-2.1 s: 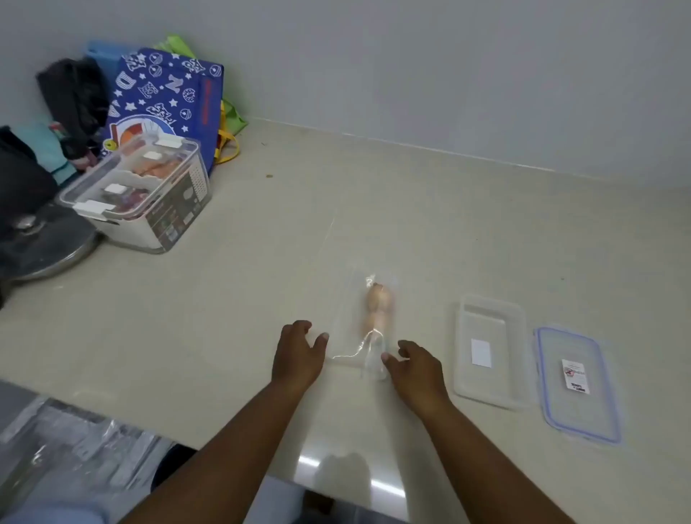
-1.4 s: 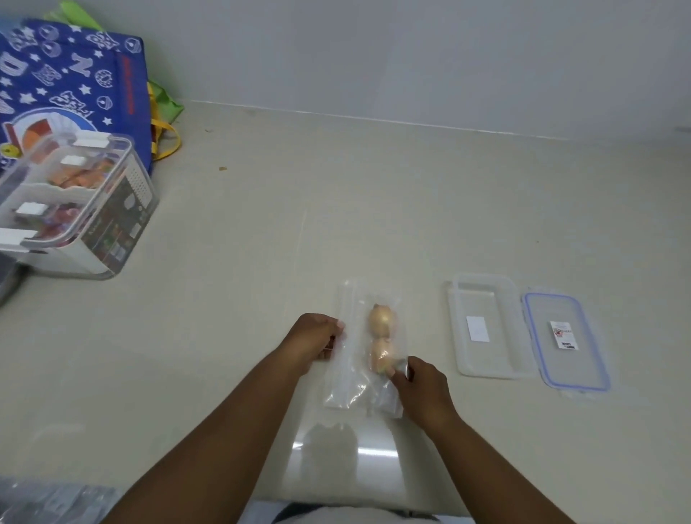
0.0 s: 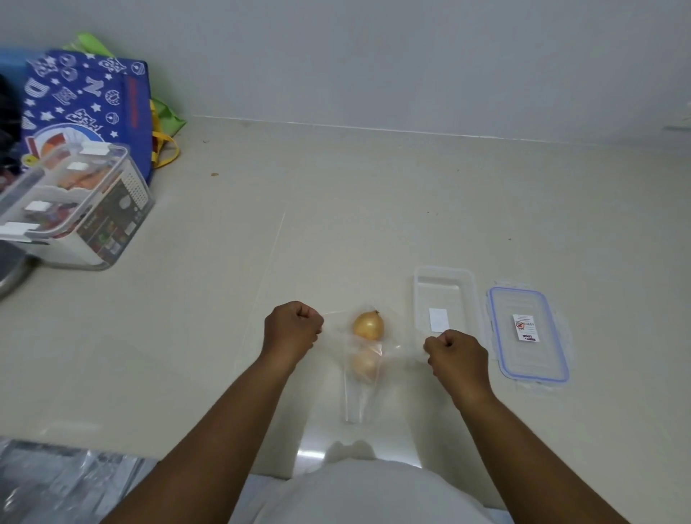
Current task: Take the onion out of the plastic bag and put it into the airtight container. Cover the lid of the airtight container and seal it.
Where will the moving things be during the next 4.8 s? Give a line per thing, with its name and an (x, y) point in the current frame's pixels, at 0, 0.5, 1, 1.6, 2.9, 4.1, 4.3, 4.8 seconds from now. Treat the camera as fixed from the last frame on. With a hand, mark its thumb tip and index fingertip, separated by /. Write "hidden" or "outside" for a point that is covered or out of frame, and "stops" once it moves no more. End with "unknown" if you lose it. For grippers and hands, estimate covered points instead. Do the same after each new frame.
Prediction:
clear plastic bag: (367, 357) (363, 358) (367, 361) (378, 353) (373, 367) (358, 355) (351, 349) (342, 349)
yellow onion: (366, 362) (370, 365) (373, 350) (436, 337) (448, 332) stops
yellow onion: (368, 325) (368, 325) (368, 325) (368, 325) (379, 335) (446, 304) stops
left hand: (317, 321)/(320, 324) (339, 330)/(336, 329) (342, 327)/(340, 326) (348, 326)/(346, 325) (343, 326)/(342, 326) (328, 316)/(330, 326) (339, 328)/(328, 325) (322, 374)/(311, 337)
right hand: (432, 345)/(436, 360) (373, 355)/(357, 337) (379, 362)/(370, 334) (436, 344)/(441, 328) (372, 354)/(366, 319) (383, 343)/(372, 332) (354, 368)/(343, 342) (353, 389)/(355, 348)

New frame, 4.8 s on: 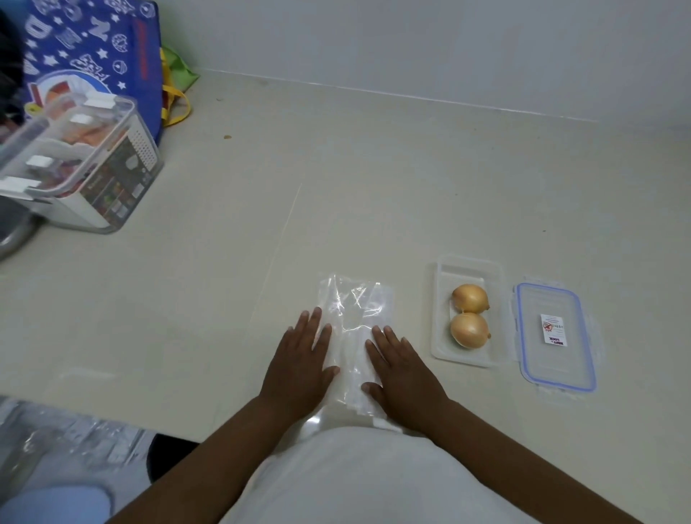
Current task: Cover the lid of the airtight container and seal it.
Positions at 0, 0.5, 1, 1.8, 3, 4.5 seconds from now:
clear plastic bag: (354, 337) (327, 289) (321, 280) (316, 282) stops
blue-rimmed clear lid: (554, 336) (554, 336) (554, 336) (554, 336) (607, 343) (469, 307)
left hand: (332, 363)/(322, 323) (298, 308)/(290, 275) (296, 295)/(287, 265) (554, 341)/(539, 317) (567, 332)/(531, 312) (448, 301)/(430, 306)
right hand: (363, 380)/(368, 337) (330, 321)/(336, 285) (326, 320)/(333, 283) (595, 364)/(612, 350) (642, 375)/(651, 365) (500, 316)/(515, 321)

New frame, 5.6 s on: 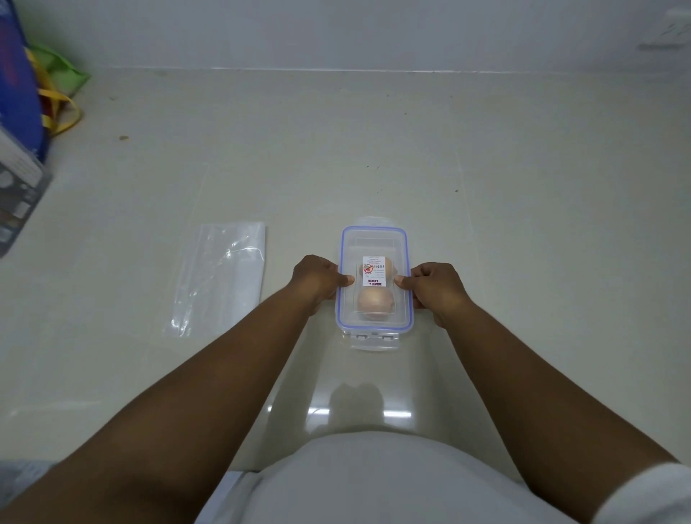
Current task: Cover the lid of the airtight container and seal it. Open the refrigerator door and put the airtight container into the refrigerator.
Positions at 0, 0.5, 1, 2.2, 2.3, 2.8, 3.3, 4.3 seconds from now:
yellow onion: (375, 300) (374, 304) (374, 324) (382, 333) stops
yellow onion: (377, 271) (372, 274) (319, 308) (333, 345) (334, 345) (334, 337) (333, 344) (333, 344)
clear rectangular container: (375, 287) (371, 293) (353, 328) (359, 336) (360, 334) (363, 327) (375, 320) (375, 320)
blue-rimmed clear lid: (375, 279) (371, 282) (355, 316) (359, 325) (360, 324) (365, 317) (381, 311) (381, 311)
left hand: (355, 278)/(342, 277) (349, 290)/(333, 293) (299, 304)/(284, 292) (310, 333)/(295, 334) (311, 332)/(296, 332) (311, 330)/(296, 331) (299, 365)/(293, 377) outside
right hand: (394, 280)/(408, 285) (393, 279)/(401, 286) (365, 290)/(355, 283) (411, 328)/(419, 331) (411, 326)/(418, 329) (413, 320)/(422, 318) (430, 363)/(449, 351) unknown

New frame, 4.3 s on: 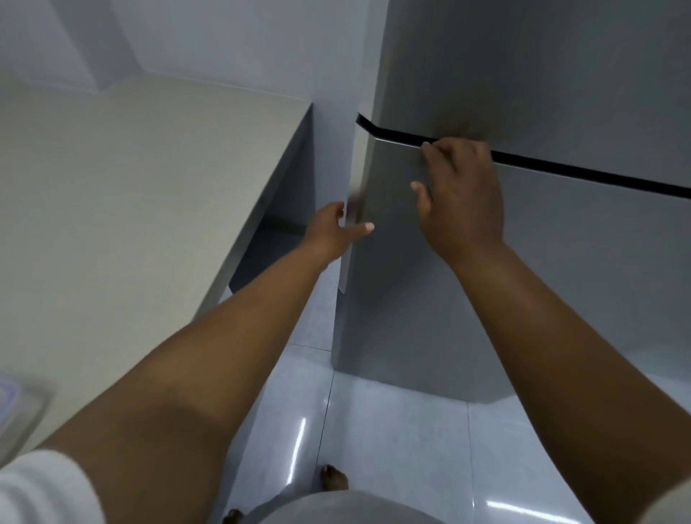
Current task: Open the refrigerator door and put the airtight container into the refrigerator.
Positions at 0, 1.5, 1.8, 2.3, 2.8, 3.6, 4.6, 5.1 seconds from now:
yellow onion: outside outside outside outside outside outside (83, 432) (353, 385)
yellow onion: outside outside outside outside outside outside (6, 474) (302, 385)
clear rectangular container: (11, 416) (11, 416) (11, 416) (11, 416) (11, 416) (11, 416) (109, 413) (344, 371)
blue-rimmed clear lid: (5, 400) (5, 400) (5, 400) (5, 400) (5, 400) (5, 400) (108, 405) (344, 365)
gray refrigerator door: (507, 286) outside outside outside outside hidden (596, 459) (596, 459)
left hand: (373, 223)/(349, 208) outside outside outside outside outside (3, 482)/outside (307, 385)/(301, 353)
right hand: (425, 181)/(436, 144) outside outside unknown

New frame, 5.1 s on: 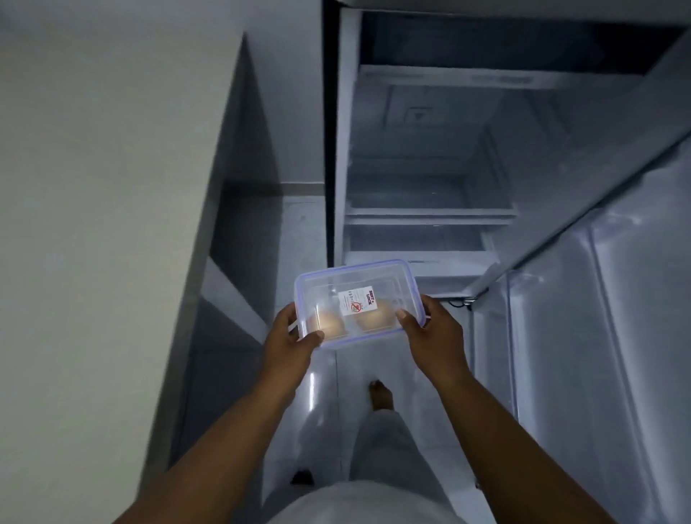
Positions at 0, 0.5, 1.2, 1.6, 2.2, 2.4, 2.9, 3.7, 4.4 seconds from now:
yellow onion: (375, 316) (451, 231) (425, 193) (430, 185) (439, 192) (439, 192) (439, 192) (439, 192) hidden
yellow onion: (326, 326) (423, 234) (409, 194) (410, 184) (422, 191) (422, 191) (422, 191) (422, 191) hidden
clear rectangular container: (360, 307) (440, 229) (419, 196) (416, 187) (429, 194) (429, 194) (429, 194) (429, 194) hidden
blue-rimmed clear lid: (358, 301) (441, 224) (420, 191) (417, 183) (431, 189) (431, 189) (431, 189) (431, 189) hidden
gray refrigerator door: (599, 346) (599, 346) (599, 346) (599, 346) (599, 346) (599, 346) (599, 346) outside (633, 321)
left hand: (327, 329)/(312, 300) (410, 251)/(402, 233) (391, 200)/(382, 193) (390, 189)/(378, 184) (406, 302)/(398, 287) (432, 363)/(427, 340) outside outside (409, 340)/(391, 263)
right hand: (406, 307)/(408, 300) (460, 241)/(463, 239) (438, 193)/(444, 201) (436, 184)/(444, 192) (449, 307)/(464, 293) (504, 398)/(524, 380) outside outside (543, 311)/(569, 228)

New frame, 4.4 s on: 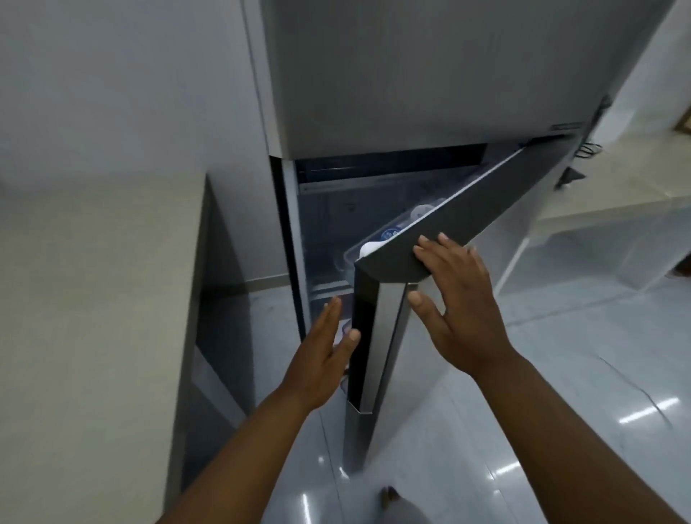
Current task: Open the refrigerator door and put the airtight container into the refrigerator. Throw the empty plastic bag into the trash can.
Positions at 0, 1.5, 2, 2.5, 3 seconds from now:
gray refrigerator door: (453, 281) (332, 265) hidden hidden hidden
left hand: (355, 328)/(339, 294) (226, 395)/(208, 397) outside outside outside
right hand: (407, 283)/(412, 245) (263, 358)/(249, 339) outside outside outside

